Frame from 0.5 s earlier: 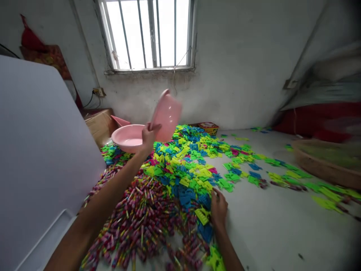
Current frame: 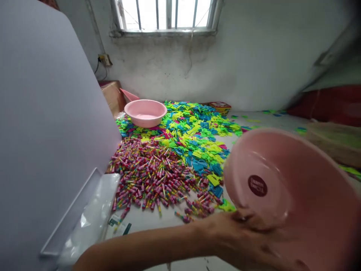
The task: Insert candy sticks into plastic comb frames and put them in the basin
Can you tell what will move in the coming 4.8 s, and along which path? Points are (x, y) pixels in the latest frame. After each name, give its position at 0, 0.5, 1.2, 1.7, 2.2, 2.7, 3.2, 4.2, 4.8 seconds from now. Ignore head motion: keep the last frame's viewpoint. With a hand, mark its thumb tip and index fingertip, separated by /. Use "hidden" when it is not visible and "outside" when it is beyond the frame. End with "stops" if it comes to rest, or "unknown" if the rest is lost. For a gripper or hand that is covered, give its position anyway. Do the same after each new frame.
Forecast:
pink basin with dark red label: (290, 199) (279, 204) (270, 207) stops
yellow plastic comb frame: (227, 205) (227, 205) (203, 202) (152, 205) (146, 221) (143, 226) (142, 229) (147, 249) (149, 240)
handful of candy sticks: hidden hidden hidden (133, 204) (134, 224) (133, 226) (134, 222) (142, 229) (141, 242)
left hand: (267, 254)/(288, 261) (191, 234)/(193, 216) (151, 192)/(150, 192) (132, 202)/(136, 196) (152, 234)/(137, 210) (149, 235)/(136, 217) (146, 241)/(134, 224) (152, 260)/(137, 244) (145, 248)/(138, 261)

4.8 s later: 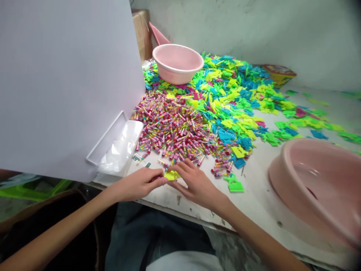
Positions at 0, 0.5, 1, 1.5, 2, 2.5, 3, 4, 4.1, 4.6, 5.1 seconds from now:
pink basin with dark red label: (320, 192) (320, 192) (320, 192) (320, 192) (320, 192) (320, 192) (320, 192) (320, 192) (320, 192) (320, 192) (359, 202)
yellow plastic comb frame: (171, 175) (173, 170) (164, 179) (158, 179) (159, 180) (161, 174) (163, 171) (170, 178) (170, 180) (177, 181) (283, 189)
handful of candy sticks: (164, 175) (163, 179) (154, 179) (152, 181) (153, 181) (150, 172) (155, 176) (160, 183) (159, 184) (163, 184) hidden
left hand: (167, 180)/(159, 187) (164, 182)/(165, 181) (158, 181)/(158, 182) (154, 181)/(156, 180) (154, 180)/(155, 180) (164, 181)/(152, 178) (160, 181)/(157, 182) (159, 189)/(169, 165) (159, 190)/(169, 167) (164, 189)/(173, 166) (172, 175)/(175, 175)
right hand: (171, 181)/(167, 171) (166, 176)/(167, 160) (166, 182)/(166, 181) (170, 183)/(163, 183) (165, 182)/(162, 180) (169, 176)/(158, 165) (173, 175)/(159, 162) (169, 176)/(169, 183) (169, 177)/(169, 185) (180, 176)/(178, 183) (280, 189)/(293, 189)

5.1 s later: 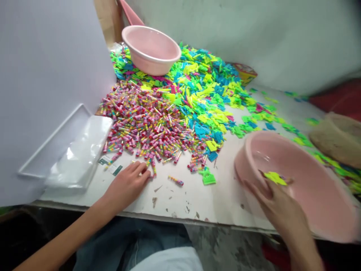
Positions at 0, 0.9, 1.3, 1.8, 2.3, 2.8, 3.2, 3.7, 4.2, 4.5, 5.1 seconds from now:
pink basin with dark red label: (296, 184) (266, 177) stops
green plastic comb frame: (208, 177) (182, 174) (158, 173) (153, 174) (156, 176) (149, 184) (146, 189) (147, 186) (150, 186) (175, 181) hidden
handful of candy sticks: hidden (151, 170) (128, 171) (129, 181) (141, 191) (132, 182) (134, 184) (135, 184) (139, 188) (163, 184) hidden
left hand: (147, 177)/(150, 176) (151, 175)/(156, 176) (131, 175)/(126, 173) (143, 177)/(142, 173) (143, 189)/(147, 176) (151, 197)/(133, 188) (145, 199)/(130, 191) (143, 196)/(130, 190) (147, 197)/(134, 193) (162, 187)/(157, 183) (142, 171)/(143, 167)
right hand: (244, 179)/(253, 177) (185, 176)/(183, 164) (155, 167)/(153, 161) (150, 169)/(150, 165) (154, 169)/(153, 160) (144, 181)/(145, 180) (142, 188)/(141, 185) (142, 183)/(142, 184) (144, 183)/(146, 184) (172, 170)/(167, 160) (194, 147)/(199, 137)

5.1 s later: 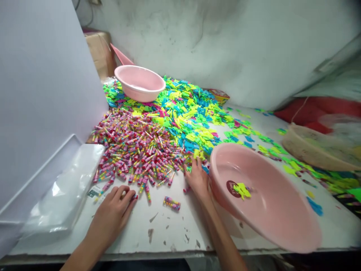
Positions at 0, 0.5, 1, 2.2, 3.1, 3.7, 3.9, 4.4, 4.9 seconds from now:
green plastic comb frame: hidden hidden (186, 164) (169, 189) (163, 195) (157, 190) (158, 183) hidden hidden
yellow plastic comb frame: (199, 155) (183, 155) (166, 163) (146, 191) (141, 197) (138, 191) (143, 182) hidden hidden
handful of candy sticks: hidden hidden (136, 178) (135, 185) (130, 187) (130, 192) (134, 182) hidden hidden
left hand: (135, 199)/(136, 194) (134, 198)/(137, 191) (147, 179)/(143, 174) (152, 200)/(134, 188) (147, 207)/(128, 195) (144, 201)/(129, 199) (149, 192)/(139, 192) (121, 171)/(121, 166) (124, 174)/(128, 166)
right hand: (186, 166)/(189, 156) (183, 157)/(184, 149) (173, 157)/(171, 158) (148, 186)/(151, 187) (143, 190)/(145, 185) (137, 182)/(142, 183) (143, 175)/(143, 172) (183, 156)/(187, 151) (183, 159)/(188, 152)

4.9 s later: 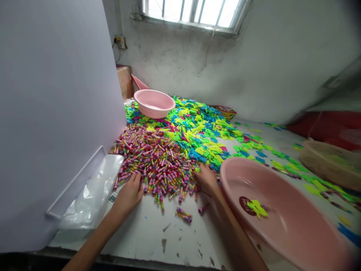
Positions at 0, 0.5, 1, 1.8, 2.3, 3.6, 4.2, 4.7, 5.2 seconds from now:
green plastic comb frame: hidden hidden (184, 196) (186, 196) (183, 202) (175, 209) (176, 209) (174, 212) (174, 213)
yellow plastic comb frame: hidden hidden (181, 187) (183, 193) (179, 198) (171, 205) (172, 204) (170, 208) (170, 210)
yellow plastic comb frame: (197, 169) (188, 168) (162, 176) (163, 192) (160, 195) (155, 201) (156, 202) (155, 207) (156, 209)
handful of candy sticks: hidden (141, 181) (145, 184) (149, 190) (145, 196) (140, 207) (143, 200) (144, 198) (146, 194)
left hand: (141, 183)/(144, 176) (152, 179)/(145, 179) (156, 182)/(155, 183) (169, 203)/(153, 191) (167, 210)/(147, 202) (160, 216)/(143, 209) (143, 197)/(147, 199) (164, 222)/(146, 206) (164, 220)/(146, 203)
right hand: (194, 172)/(197, 166) (191, 164)/(191, 161) (171, 178)/(172, 174) (168, 187)/(172, 186) (166, 192)/(170, 190) (161, 199)/(164, 196) (162, 198)/(165, 196) (159, 202)/(163, 199) (156, 206)/(164, 198)

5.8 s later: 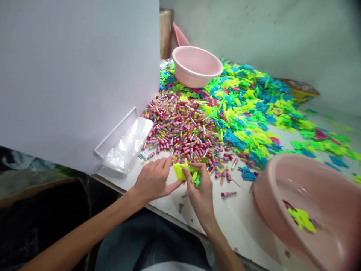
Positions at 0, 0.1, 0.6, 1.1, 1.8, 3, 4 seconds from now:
yellow plastic comb frame: (180, 170) (181, 170) (180, 169) (182, 168) (225, 153) hidden (209, 149)
green plastic comb frame: hidden hidden hidden hidden hidden (207, 109) (185, 135)
handful of candy sticks: hidden hidden hidden hidden hidden (159, 147) (168, 127)
left hand: (182, 179)/(171, 167) (183, 178)/(171, 165) (182, 177)/(170, 170) (183, 178)/(171, 172) (181, 151)/(184, 147) (168, 145)/(168, 144) (184, 128)/(180, 130)
right hand: (186, 168)/(189, 165) (186, 167)/(189, 165) (186, 165)/(188, 164) (187, 162)/(189, 162) (222, 141)/(217, 134) (208, 110)/(211, 110) (192, 138)/(191, 142)

